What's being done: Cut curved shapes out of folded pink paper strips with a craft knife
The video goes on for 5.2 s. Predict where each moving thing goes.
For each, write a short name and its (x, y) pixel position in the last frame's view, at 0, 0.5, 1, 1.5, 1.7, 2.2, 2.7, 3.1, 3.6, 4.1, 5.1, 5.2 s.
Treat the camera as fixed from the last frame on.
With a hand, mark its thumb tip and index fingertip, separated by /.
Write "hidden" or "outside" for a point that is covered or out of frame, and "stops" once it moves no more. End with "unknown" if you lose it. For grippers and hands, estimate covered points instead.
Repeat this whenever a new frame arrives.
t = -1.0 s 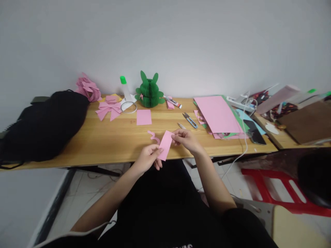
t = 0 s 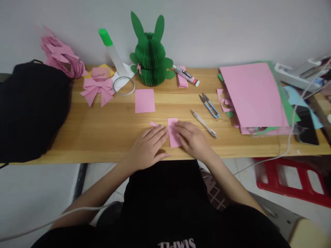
curved pink paper template: (154, 125) (154, 125) (154, 125) (168, 114) (183, 125) (172, 127) (170, 126) stops
left hand: (169, 153)/(169, 134) (165, 168)/(171, 149) (170, 167)/(172, 149) (169, 167)/(172, 149) (166, 164)/(173, 147) (165, 130)/(166, 125) (164, 129)/(164, 124) stops
right hand: (178, 134)/(171, 129) (175, 136)/(169, 130) (153, 124)/(160, 127) (168, 103)/(173, 109) (180, 118)/(183, 120) (174, 123)/(175, 123) (175, 125)/(174, 124) (175, 126)/(173, 125) (174, 126)/(173, 125) (174, 126)/(175, 127) (175, 126)/(175, 125) (178, 126)/(177, 126)

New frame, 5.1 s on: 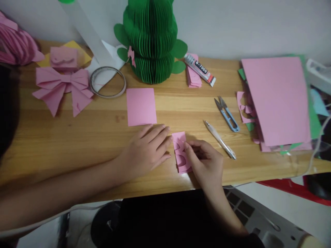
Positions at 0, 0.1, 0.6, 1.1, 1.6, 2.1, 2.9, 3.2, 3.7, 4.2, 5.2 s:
left hand: (171, 150)/(171, 138) (171, 151)/(171, 138) (171, 151)/(171, 139) (170, 150)/(171, 139) (170, 150)/(171, 139) (169, 149)/(171, 139) (169, 148)/(171, 139) (168, 149)/(172, 139) (169, 148)/(173, 140) (168, 149)/(172, 141) (173, 171)/(175, 157)
right hand: (185, 145)/(184, 144) (189, 147)/(187, 147) (181, 170)/(180, 151) (179, 170)/(179, 153) (182, 168)/(181, 154) (181, 168)/(179, 154) (181, 168)/(179, 153) (181, 168)/(179, 152) (181, 168)/(179, 153) (181, 167)/(179, 153) (191, 160)/(188, 147)

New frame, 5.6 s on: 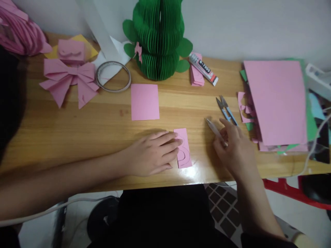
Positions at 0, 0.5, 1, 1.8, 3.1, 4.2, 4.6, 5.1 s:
clear pen: (219, 134) (219, 134) (255, 119) (214, 132) (213, 134) (219, 140) (221, 141) (224, 148)
right hand: (219, 137)/(217, 120) (218, 136)/(213, 120) (230, 112)/(219, 107) (187, 125)/(184, 132) (187, 126)/(182, 132) (191, 130)/(190, 140) (193, 132)/(193, 141) (198, 136)/(194, 144)

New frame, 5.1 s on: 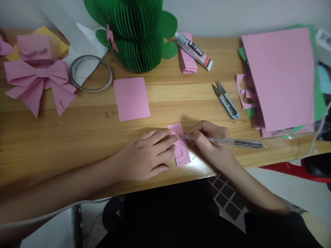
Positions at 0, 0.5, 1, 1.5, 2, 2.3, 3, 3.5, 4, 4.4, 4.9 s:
clear pen: (223, 141) (225, 145) (225, 146) (226, 147) (227, 148) (226, 149) (231, 148) (218, 150) (213, 152) (209, 149) (211, 148)
right hand: (194, 131)/(191, 140) (194, 133)/(190, 141) (193, 133)/(191, 142) (194, 134)/(192, 144) (194, 136)/(190, 145) (191, 138)/(189, 147) (197, 132)/(195, 142) (189, 136)/(187, 144) (182, 137)/(181, 141) (178, 138)/(178, 138) (181, 136)/(181, 140)

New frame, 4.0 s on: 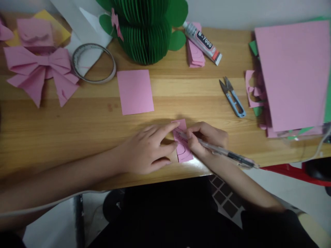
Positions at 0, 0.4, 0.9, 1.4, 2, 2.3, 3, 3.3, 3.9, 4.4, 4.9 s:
clear pen: (217, 149) (213, 147) (216, 146) (224, 149) (219, 149) (219, 148) (224, 146) (241, 161) (218, 156) (219, 157) (215, 180)
right hand: (186, 134)/(185, 137) (182, 134)/(182, 134) (185, 132)/(185, 137) (190, 134)/(190, 142) (186, 138)/(186, 144) (188, 138)/(187, 144) (190, 131)/(191, 139) (215, 145)/(194, 136) (188, 138)/(185, 138) (187, 140)/(186, 143) (188, 158)/(185, 148)

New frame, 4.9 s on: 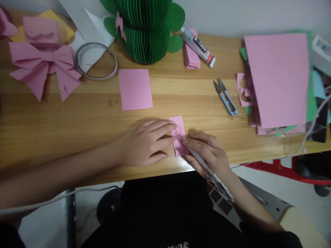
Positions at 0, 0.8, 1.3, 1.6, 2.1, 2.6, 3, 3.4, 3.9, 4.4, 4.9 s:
clear pen: (209, 171) (207, 176) (207, 177) (206, 178) (205, 177) (204, 178) (208, 177) (213, 160) (211, 158) (220, 159) (226, 162)
left hand: (168, 151)/(171, 141) (167, 167)/(173, 153) (164, 169)/(175, 154) (164, 170)/(176, 154) (165, 170)/(174, 154) (166, 171)/(176, 154) (165, 171)/(175, 153) (165, 171)/(176, 153) (165, 174)/(178, 152) stops
right hand: (185, 152)/(182, 142) (186, 153)/(180, 143) (185, 151)/(182, 145) (185, 152)/(182, 145) (185, 153)/(182, 146) (187, 153)/(182, 147) (187, 150)/(183, 142) (182, 148)/(182, 145) (180, 146)/(178, 143) (185, 145)/(186, 145) (188, 147)/(189, 150)

